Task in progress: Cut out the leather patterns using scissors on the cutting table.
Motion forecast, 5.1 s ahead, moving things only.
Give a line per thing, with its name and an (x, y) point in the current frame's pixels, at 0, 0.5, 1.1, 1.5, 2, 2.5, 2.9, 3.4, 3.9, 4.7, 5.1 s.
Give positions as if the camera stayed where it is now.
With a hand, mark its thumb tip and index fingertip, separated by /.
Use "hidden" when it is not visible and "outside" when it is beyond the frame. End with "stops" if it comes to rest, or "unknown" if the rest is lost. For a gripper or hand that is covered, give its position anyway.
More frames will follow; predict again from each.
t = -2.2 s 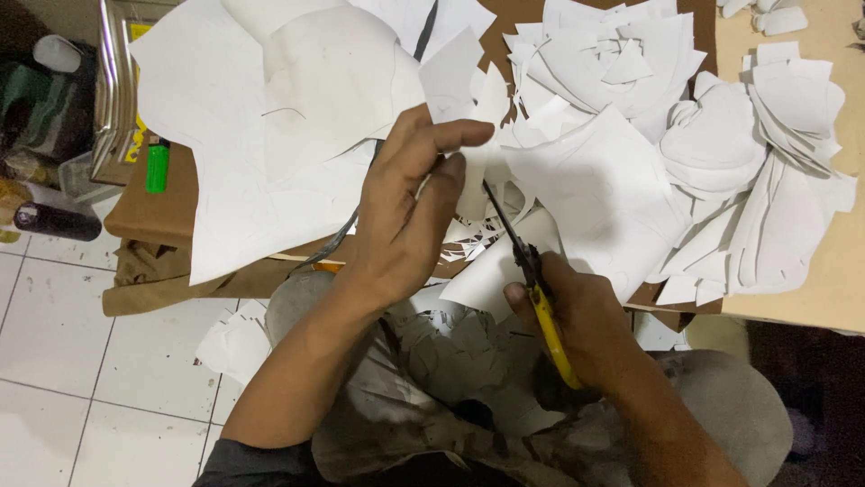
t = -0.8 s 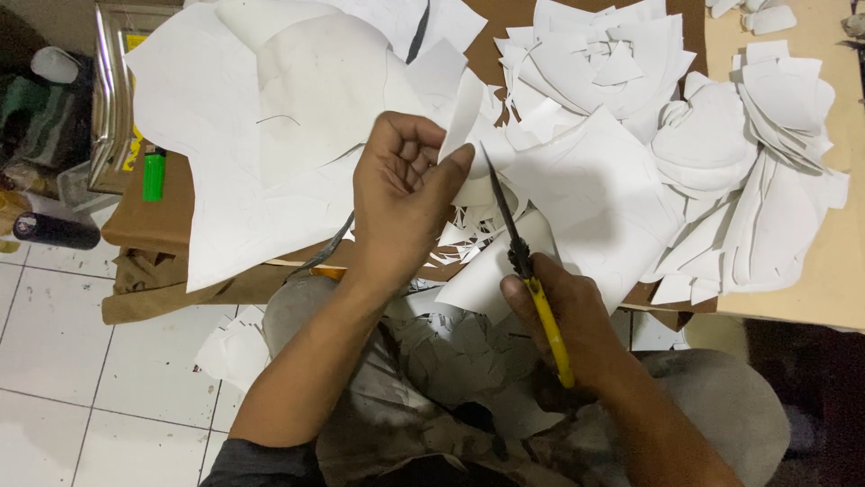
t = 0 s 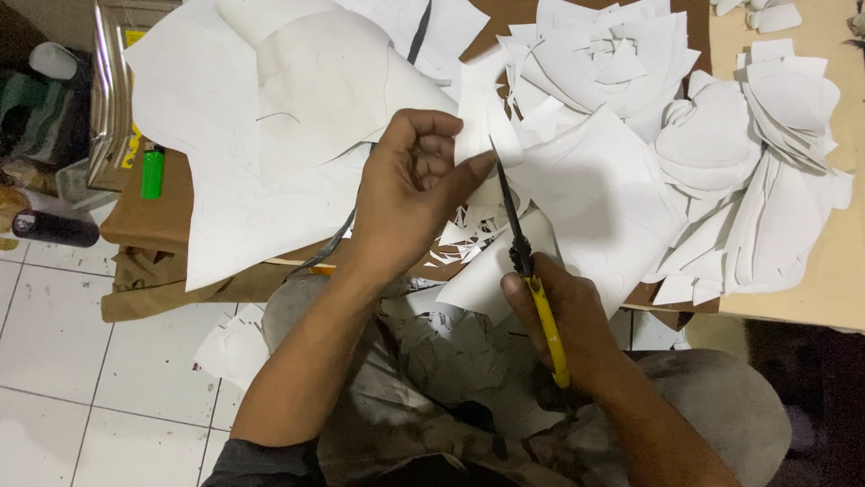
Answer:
yellow-handled scissors: (522, 254) (521, 257) (524, 261) (524, 263) (539, 266) (537, 266) (530, 271) (536, 268) (534, 266) (557, 256) (557, 257)
narrow U-shaped white leather piece: (481, 129) (482, 128) (477, 150) (477, 151) (504, 187) (496, 178) (492, 178) (502, 180) (496, 176) (528, 214) (512, 227)
left hand: (488, 163)/(461, 135) (478, 148)/(468, 135) (479, 167)/(459, 94) (471, 164)/(453, 97) (501, 197)/(485, 129) (490, 192)/(478, 127) (486, 188)/(472, 141) (500, 187)/(484, 137) (493, 187)/(477, 136) (529, 226)/(523, 177) (513, 231)/(516, 182)
right hand: (507, 279)/(522, 294) (509, 285)/(522, 304) (511, 291)/(517, 301) (506, 290)/(513, 301) (515, 289)/(517, 275) (516, 285)/(513, 284) (508, 299)/(501, 283) (513, 287)/(517, 290) (514, 287)/(504, 272) (539, 286)/(522, 251) (541, 286)/(539, 293)

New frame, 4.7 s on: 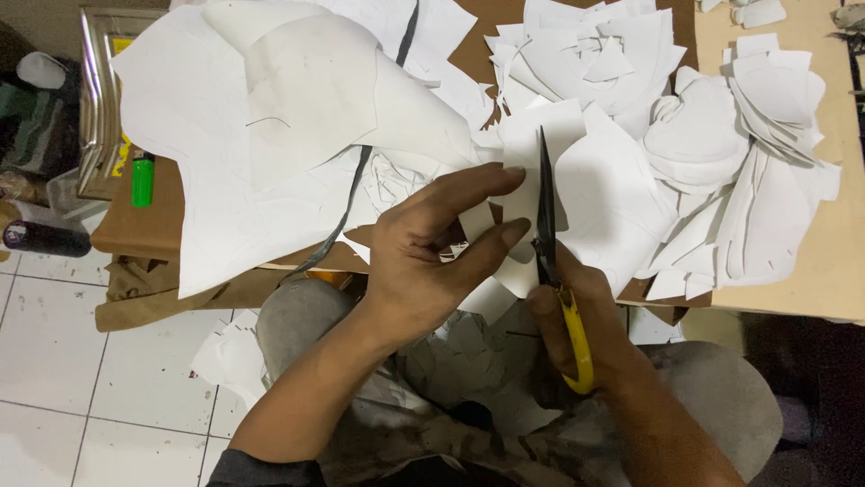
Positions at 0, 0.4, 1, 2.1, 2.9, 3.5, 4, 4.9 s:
yellow-handled scissors: (547, 257) (548, 258) (540, 271) (581, 229) (707, 234) outside outside outside
narrow U-shaped white leather piece: (516, 216) (497, 228) (408, 267) (319, 318) (346, 309) (629, 202) (564, 82) (767, 155)
white leather sheet with traced outlines: (601, 203) (601, 203) (601, 203) (601, 203) (601, 203) (579, 173) (547, 131) (503, 140)
left hand: (518, 228)/(510, 179) (502, 233)/(503, 185) (444, 247)/(472, 202) (358, 336)/(295, 284) (298, 315)/(293, 298) (535, 300)/(584, 235) (466, 134)/(454, 47) (670, 232)/(681, 156)
right hand: (530, 287)/(514, 252) (532, 287)/(532, 293) (528, 302)/(543, 310) (567, 247)/(562, 259) (710, 266)/(680, 255) (843, 268)/(736, 316) (853, 258)/(782, 288) (834, 269)/(757, 286)

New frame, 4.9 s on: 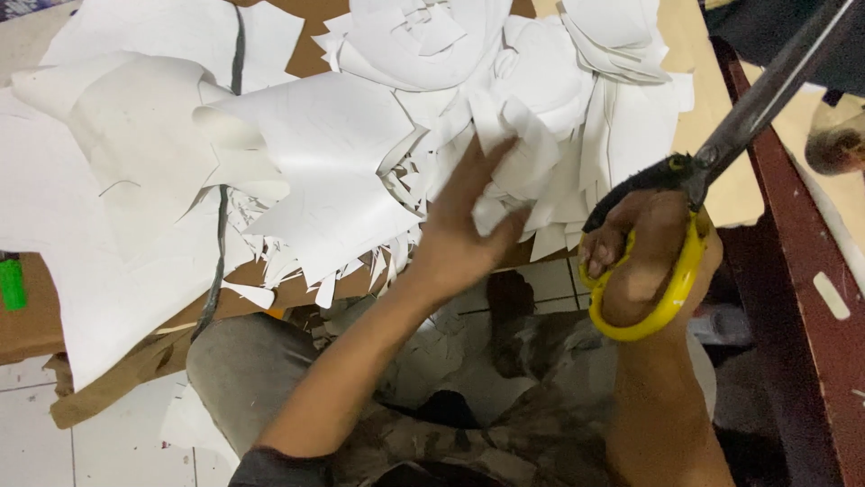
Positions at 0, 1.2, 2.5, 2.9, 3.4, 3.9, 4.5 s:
yellow-handled scissors: (703, 162) (481, 197) (418, 272) (424, 264) (433, 264) (418, 261) (423, 256)
narrow U-shaped white leather piece: (520, 149) (485, 168) stops
white leather sheet with traced outlines: (331, 169) (366, 151) (309, 194) (308, 189) (341, 201) (352, 182) (374, 174)
left hand: (527, 215)/(512, 138) (389, 203)/(352, 154) (287, 222)/(263, 119) (285, 218)/(252, 118) (332, 245)/(305, 139) (322, 224)/(287, 116) (322, 185)/(315, 124)
right hand: (684, 213)/(625, 244) (463, 226)/(481, 242) (404, 305)/(417, 303) (417, 300)/(434, 304) (412, 294)/(397, 244) (399, 309)/(378, 251) (407, 295)/(385, 270)

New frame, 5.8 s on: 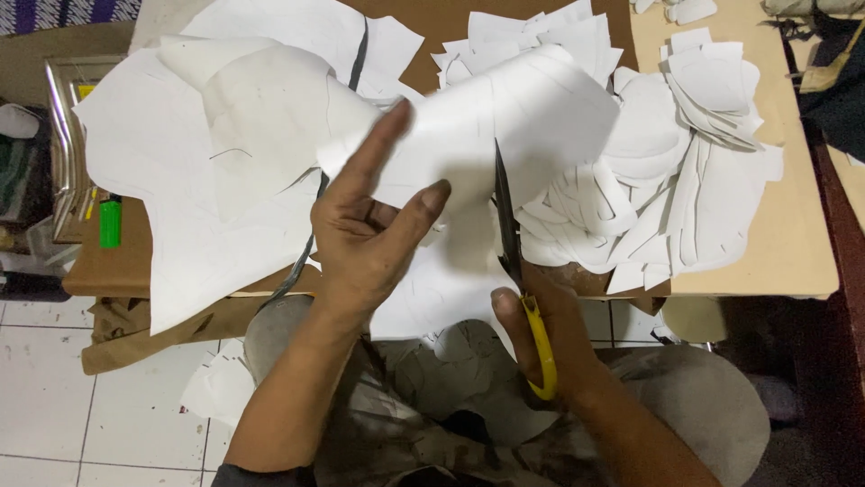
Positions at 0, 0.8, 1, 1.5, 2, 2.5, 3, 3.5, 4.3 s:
yellow-handled scissors: (514, 266) (528, 252) (513, 263) (510, 268) (510, 274) (513, 268) (505, 278) (507, 274) (492, 289)
white leather sheet with traced outlines: (473, 169) (483, 155) (443, 162) (432, 165) (420, 168) (441, 174) (439, 188) (478, 181) (513, 206)
left hand: (438, 192)/(398, 114) (435, 201)/(424, 159) (409, 207)/(337, 92) (402, 218)/(372, 122) (393, 208)/(366, 119) (420, 227)/(398, 135) (403, 205)/(384, 139) (425, 238)/(413, 148) (414, 260)/(441, 159)
right hand: (499, 293)/(481, 271) (517, 281)/(514, 303) (506, 296)/(506, 311) (499, 310)/(483, 294) (500, 304)/(483, 295) (497, 303)/(489, 290) (499, 308)/(520, 329) (497, 310)/(485, 307) (486, 324)/(479, 279)

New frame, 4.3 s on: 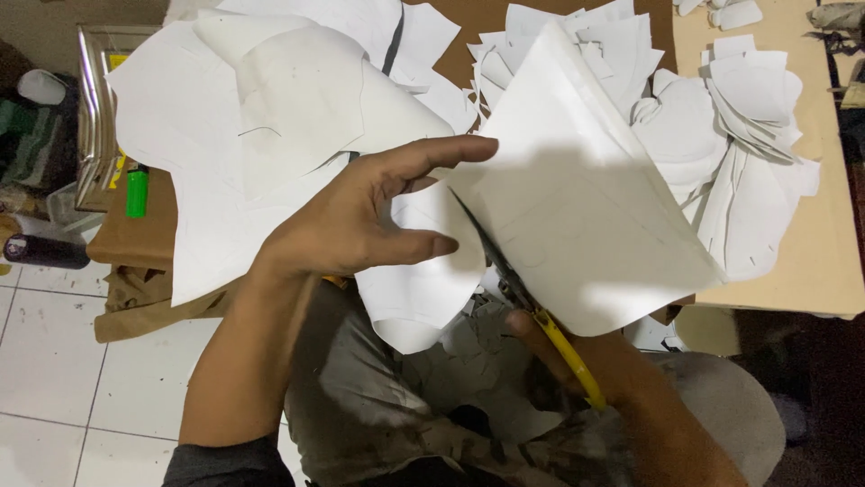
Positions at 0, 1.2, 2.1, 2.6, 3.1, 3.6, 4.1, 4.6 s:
yellow-handled scissors: (516, 287) (575, 237) (685, 173) (604, 176) (532, 231) (522, 244) (517, 241) (523, 244)
white leather sheet with traced outlines: (554, 203) (423, 181) (540, 182) (511, 179) (434, 112) (466, 127) (455, 127) (464, 135)
left hand: (448, 250)/(484, 150) (384, 117)/(374, 104) (446, 232)/(446, 201) (513, 302)/(478, 210) (450, 185)/(395, 127) (487, 201)/(441, 144) (471, 199)/(427, 138) (484, 207)/(444, 149)
right hand: (509, 321)/(503, 276) (533, 255)/(546, 276) (599, 196)/(630, 226) (520, 177)/(545, 193) (531, 276)/(491, 260) (507, 284)/(490, 269) (505, 285)/(489, 263) (507, 274)/(502, 286)

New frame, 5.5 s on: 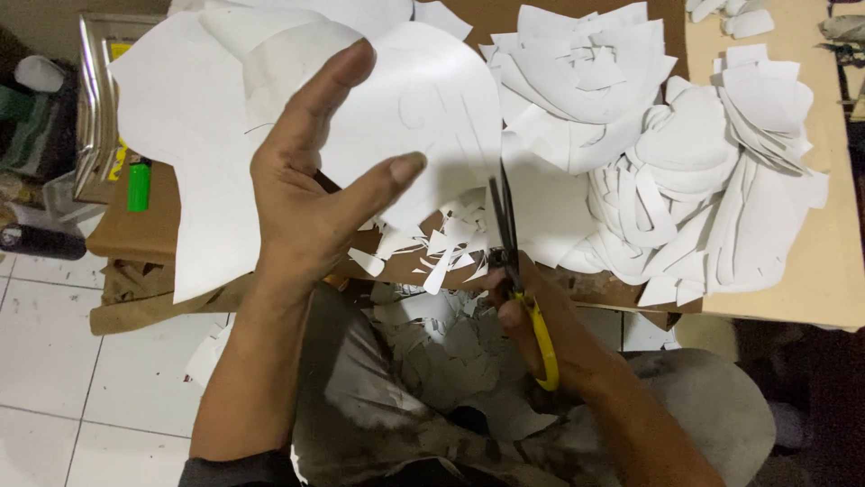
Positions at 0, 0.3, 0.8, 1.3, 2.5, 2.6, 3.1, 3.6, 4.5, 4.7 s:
yellow-handled scissors: (512, 268) (514, 266) (516, 265) (510, 263) (545, 266) (544, 268) (584, 231) (568, 223) (481, 291) (479, 290)
white leather sheet with traced outlines: (416, 122) (428, 144) (434, 154) (432, 156) (481, 208) (478, 212) (477, 206) (479, 228) (375, 215) (376, 219)
left hand: (416, 162)/(359, 57) (427, 182)/(388, 85) (437, 185)/(397, 94) (435, 199)/(396, 100) (460, 221)/(476, 175) (459, 225)/(464, 172) (422, 177)/(403, 88) (448, 234)/(452, 194) (392, 221)/(411, 126) (391, 227)/(419, 133)
right hand: (497, 302)/(483, 263) (507, 303)/(487, 292) (506, 301)/(492, 286) (499, 299)/(495, 295) (519, 274)/(526, 320) (520, 275)/(530, 325) (523, 265)/(558, 275) (499, 250)/(511, 253) (473, 329)/(465, 318) (474, 328)/(463, 314)

